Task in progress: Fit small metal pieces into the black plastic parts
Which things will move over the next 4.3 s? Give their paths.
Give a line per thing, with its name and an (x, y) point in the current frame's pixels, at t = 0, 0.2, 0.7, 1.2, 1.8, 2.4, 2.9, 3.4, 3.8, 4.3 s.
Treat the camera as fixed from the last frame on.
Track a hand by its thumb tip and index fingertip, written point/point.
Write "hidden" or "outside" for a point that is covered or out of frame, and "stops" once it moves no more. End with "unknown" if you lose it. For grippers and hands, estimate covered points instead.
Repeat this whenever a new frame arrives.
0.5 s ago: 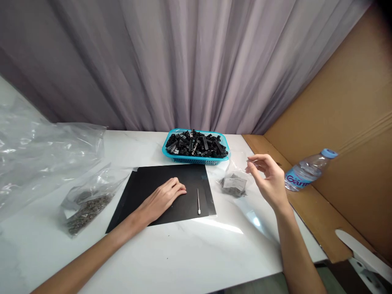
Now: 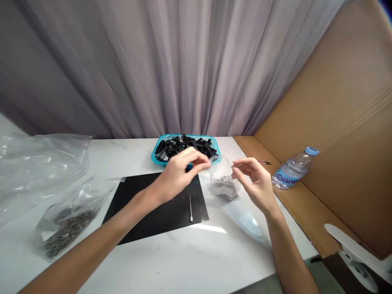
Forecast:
small bunch of tiny metal springs: hidden hidden hidden hidden hidden (187, 201) (187, 201) (187, 201) (180, 195) (182, 197)
left hand: (208, 166)/(208, 168) (231, 163)/(233, 165) (228, 169)/(228, 171) (188, 186)/(186, 179) (191, 200)/(190, 199) (184, 194)/(184, 199) (178, 200)/(182, 201) (181, 200)/(182, 203) (177, 193)/(177, 197) (183, 197)/(185, 202)
right hand: (236, 170)/(236, 166) (237, 169)/(237, 164) (239, 167)/(241, 162) (239, 169)/(240, 163) (236, 171)/(236, 165) (236, 171)/(237, 165) (236, 171)/(236, 166) (206, 191)/(201, 187) (189, 206)/(186, 203) (184, 198)/(181, 200)

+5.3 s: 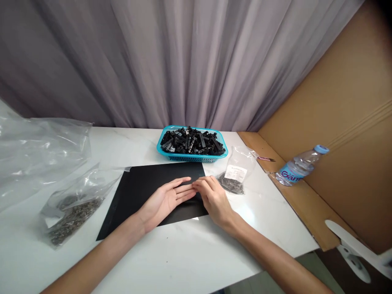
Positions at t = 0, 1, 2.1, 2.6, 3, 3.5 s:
left hand: (181, 181)/(191, 178) (153, 166)/(180, 171) (161, 199)/(184, 169) (154, 174)/(180, 167) (137, 167)/(177, 163) (151, 169)/(184, 166)
right hand: (200, 186)/(191, 187) (245, 149)/(246, 152) (202, 166)/(184, 157) (159, 221)/(151, 179) (161, 206)/(166, 170) (163, 199)/(170, 164)

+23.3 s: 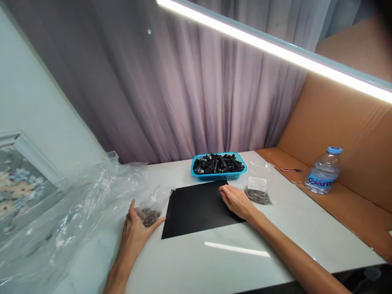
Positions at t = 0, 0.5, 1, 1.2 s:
clear bag of brownish metal pins: (151, 212) (155, 212) (159, 215) (159, 215)
left hand: (164, 213)/(133, 199) (163, 217)/(141, 203) (163, 221)/(142, 207) (163, 221)/(139, 210)
right hand: (224, 191)/(220, 193) (169, 198)/(163, 203) (159, 209)/(161, 214) (160, 216)/(163, 215)

